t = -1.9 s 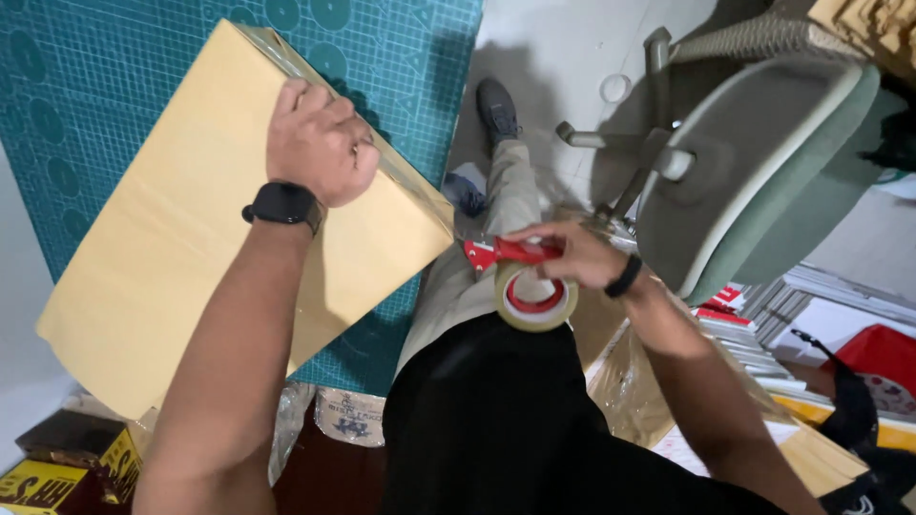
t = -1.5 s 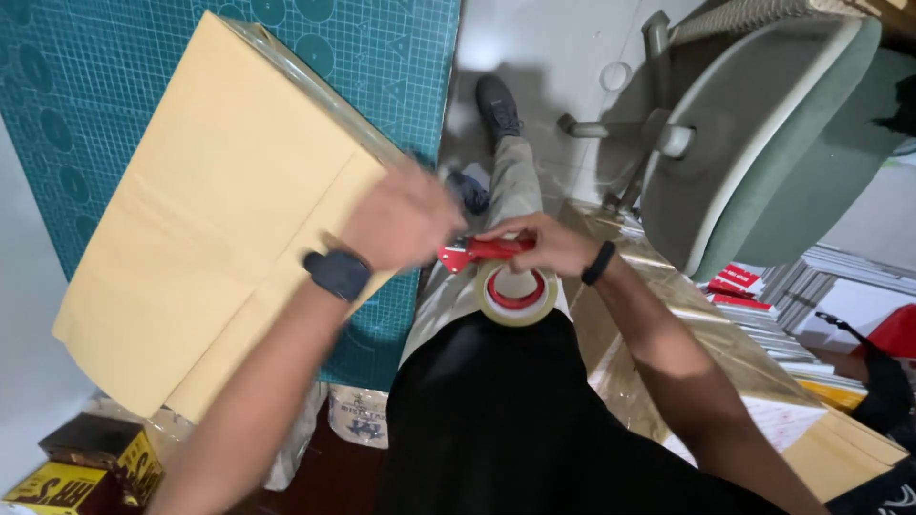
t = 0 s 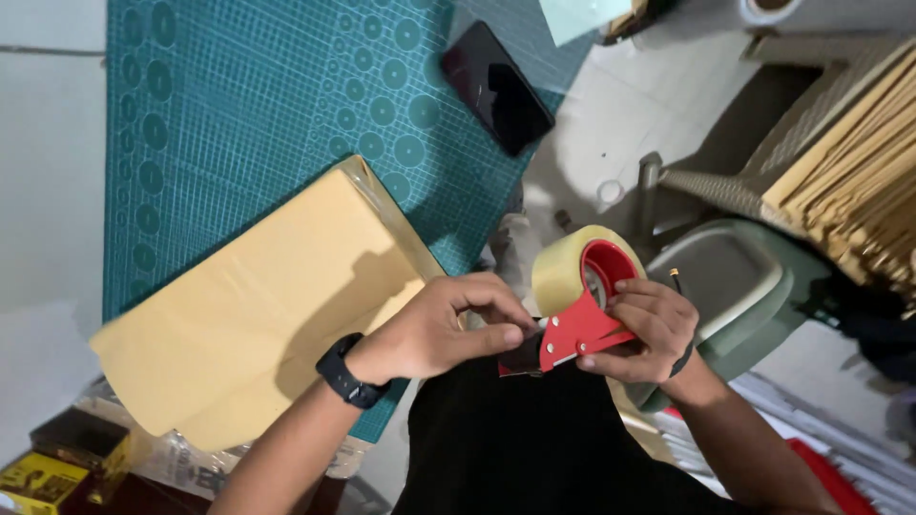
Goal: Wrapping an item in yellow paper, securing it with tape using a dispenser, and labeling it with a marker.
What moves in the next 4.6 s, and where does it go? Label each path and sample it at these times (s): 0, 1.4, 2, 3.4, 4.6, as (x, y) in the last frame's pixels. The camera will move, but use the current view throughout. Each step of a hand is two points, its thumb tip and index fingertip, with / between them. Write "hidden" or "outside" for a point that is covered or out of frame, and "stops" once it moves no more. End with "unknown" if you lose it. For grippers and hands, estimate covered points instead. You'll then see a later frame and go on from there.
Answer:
box wrapped in yellow paper: (272, 303) (303, 293) (312, 291) (321, 333) (188, 321)
red tape dispenser: (580, 308) (429, 203) (509, 340) (550, 367) (422, 200)
left hand: (524, 337)/(532, 328) (318, 119)/(338, 129) (330, 149)/(299, 166) (519, 382)/(504, 363) (349, 206)/(359, 203)
right hand: (593, 355)/(577, 363) (429, 200)/(414, 171) (517, 342)/(497, 313) (551, 382)/(546, 342) (451, 225)/(428, 201)

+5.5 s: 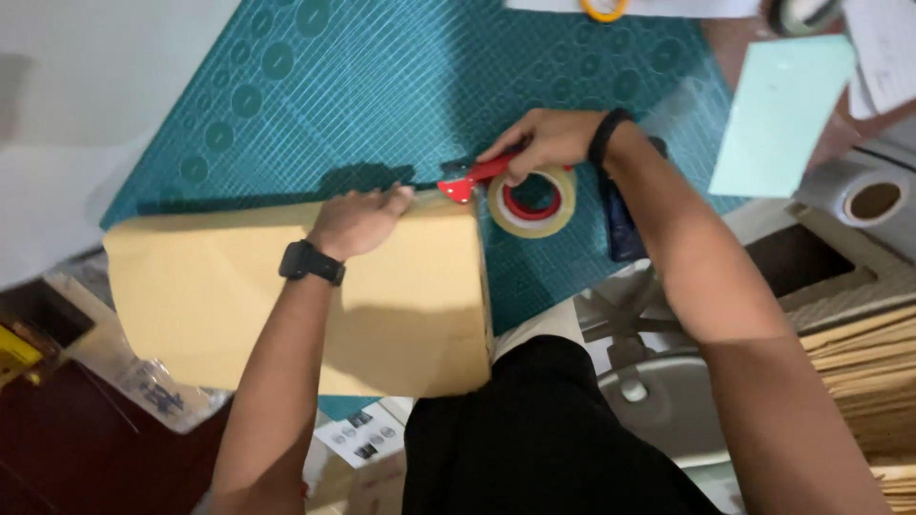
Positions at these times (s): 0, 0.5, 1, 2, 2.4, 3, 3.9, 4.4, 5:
box wrapped in yellow paper: (308, 298) (323, 300) (328, 304) (342, 306) (321, 314) (321, 314) (340, 296) (354, 319) (349, 328)
red tape dispenser: (515, 186) (515, 204) (524, 246) (493, 431) (532, 480) (540, 408) (533, 334) (519, 329) (518, 445)
left hand: (402, 191)/(405, 194) (415, 187)/(404, 213) (414, 197)/(407, 209) (503, 409)/(486, 385) (508, 449)/(511, 415) (511, 315)/(518, 314) (450, 211)/(411, 151) (446, 209)/(467, 207) (519, 374)/(516, 351)
right hand: (508, 183)/(483, 162) (511, 203)/(488, 169) (533, 247)/(520, 207) (495, 421)/(476, 400) (517, 507)/(535, 465) (526, 432)/(553, 402) (541, 338)/(536, 290) (530, 331)/(519, 287) (525, 454)/(514, 409)

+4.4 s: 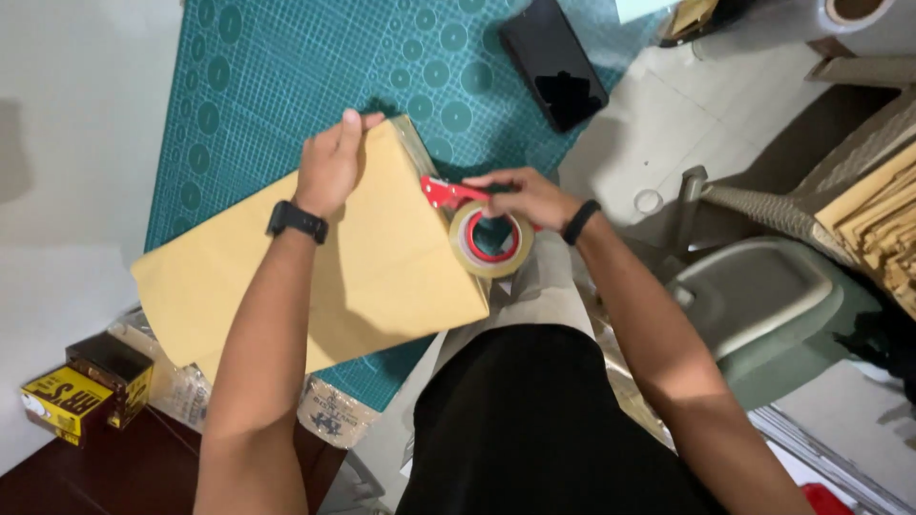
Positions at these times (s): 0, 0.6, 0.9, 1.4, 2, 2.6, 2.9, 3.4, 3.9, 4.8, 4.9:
box wrapped in yellow paper: (322, 257) (322, 270) (312, 270) (310, 289) (289, 307) (274, 299) (269, 302) (254, 309) (217, 313) stops
red tape dispenser: (478, 220) (538, 369) (531, 380) (512, 392) (560, 394) (572, 354) (570, 335) (539, 234) (454, 265) (396, 320) (402, 297)
left hand: (348, 105)/(381, 111) (495, 267)/(493, 253) (499, 318)/(485, 301) (478, 329)/(503, 316) (428, 182)/(411, 178) (401, 156)/(385, 121) (406, 158)/(399, 128) (412, 171)/(388, 132) (403, 217)/(426, 190) (357, 88)/(355, 91) (376, 81)/(374, 86)
right hand: (484, 213)/(466, 181) (543, 365)/(522, 326) (532, 359)/(510, 324) (511, 365)/(495, 342) (573, 377)/(565, 339) (583, 339)/(577, 301) (580, 319)/(572, 276) (552, 228)/(550, 175) (497, 279)/(482, 239) (417, 344)/(439, 295) (418, 325)/(441, 270)

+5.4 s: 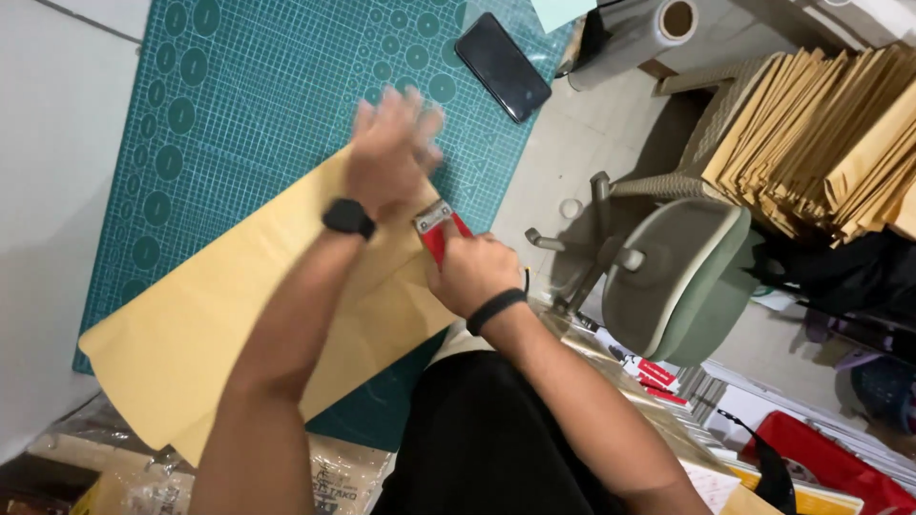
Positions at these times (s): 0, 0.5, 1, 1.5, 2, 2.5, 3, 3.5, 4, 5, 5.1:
box wrapped in yellow paper: (272, 308) (312, 324) (288, 303) (272, 324) (306, 317) (284, 318) (298, 333) (255, 324) (236, 302) (236, 282) (245, 276)
red tape dispenser: (444, 236) (523, 341) (525, 331) (565, 291) (457, 106) stops
black smartphone: (502, 67) (502, 67) (502, 67) (502, 67) (502, 67) (502, 67) (502, 67) (502, 67) (502, 67) (504, 56) (510, 47)
left hand: (429, 141)/(417, 98) (475, 209)/(486, 173) (494, 290)/(493, 275) (367, 233)/(357, 200) (236, 209)/(248, 241) (223, 212)/(239, 228) (204, 350)/(255, 364) (240, 380)/(225, 372) (179, 347)/(157, 351) (393, 347)/(352, 373) (412, 344)/(389, 405)
right hand: (432, 260)/(448, 225) (520, 368)/(530, 339) (527, 343)/(537, 331) (590, 296)/(589, 259) (452, 146)/(432, 127) (487, 235)/(479, 251) (331, 75)/(330, 71) (287, 226)/(277, 183) (207, 192)/(188, 145) (507, 73)/(524, 36) (508, 63)/(512, 48)

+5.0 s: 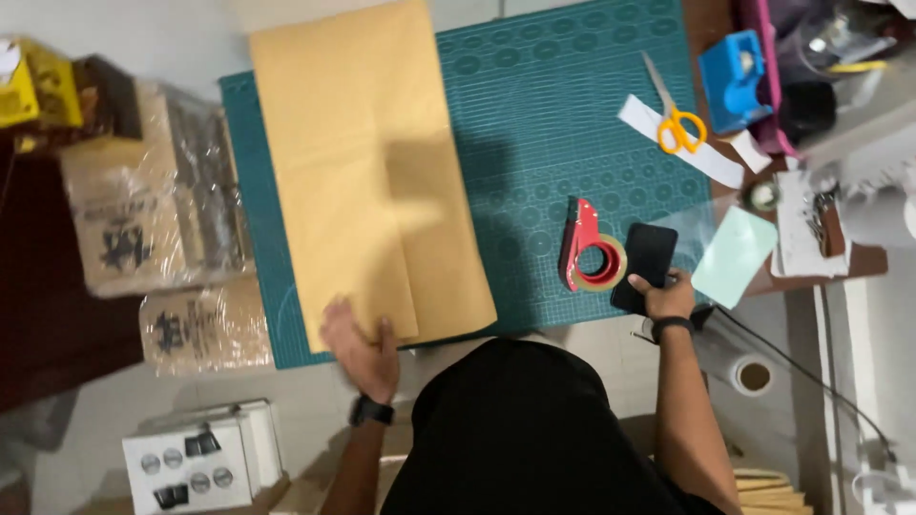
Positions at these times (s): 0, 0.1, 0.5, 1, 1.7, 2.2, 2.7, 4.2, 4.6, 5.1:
box wrapped in yellow paper: (372, 172) (379, 175) (367, 181) (376, 182) (360, 174) (356, 169) (376, 184) (367, 141) stops
black smartphone: (644, 267) (655, 268) (723, 263) (687, 244) (677, 253) (686, 243) (665, 257) stops
left hand: (385, 317)/(345, 297) (394, 331)/(331, 343) (410, 320)/(403, 320) (416, 298)/(412, 297) (413, 286)/(415, 286) (413, 289)/(408, 289) (422, 290)/(424, 291) (419, 286)/(444, 261) (399, 280)/(429, 266) (394, 275)/(426, 275)
right hand: (633, 277)/(666, 273) (642, 273)/(654, 270) (748, 263)/(721, 256) (719, 239)/(706, 236) (682, 257)/(702, 247) (660, 257)/(678, 238) (469, 213)/(470, 190) (458, 302)/(454, 309) (436, 273)/(443, 289) (449, 274)/(441, 287)

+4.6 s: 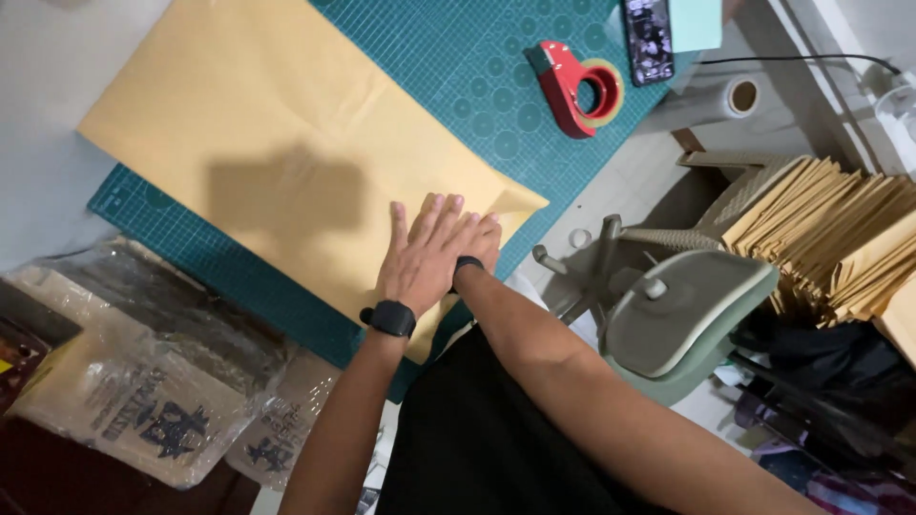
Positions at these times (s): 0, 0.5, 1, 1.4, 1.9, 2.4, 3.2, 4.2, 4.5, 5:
box wrapped in yellow paper: (308, 150) (313, 154) (329, 148) (357, 143) (350, 156) (346, 158) (341, 156) (347, 155) (359, 169) (362, 175)
left hand: (460, 249)/(478, 215) (452, 248)/(484, 224) (466, 242)/(479, 220) (470, 238)/(490, 221) (474, 237)/(496, 218) (459, 254)/(481, 231) (465, 248)/(487, 227) (453, 255)/(478, 226) (469, 253)/(480, 238) (445, 258)/(475, 245)
right hand: (476, 218)/(485, 228) (482, 210)/(477, 227) (499, 239)/(497, 242) (501, 215)/(512, 175) (479, 238)/(494, 193) (480, 235)/(462, 259) (459, 252)/(462, 226) (494, 282)/(511, 255) (387, 367)/(411, 323) (418, 332)/(417, 324)

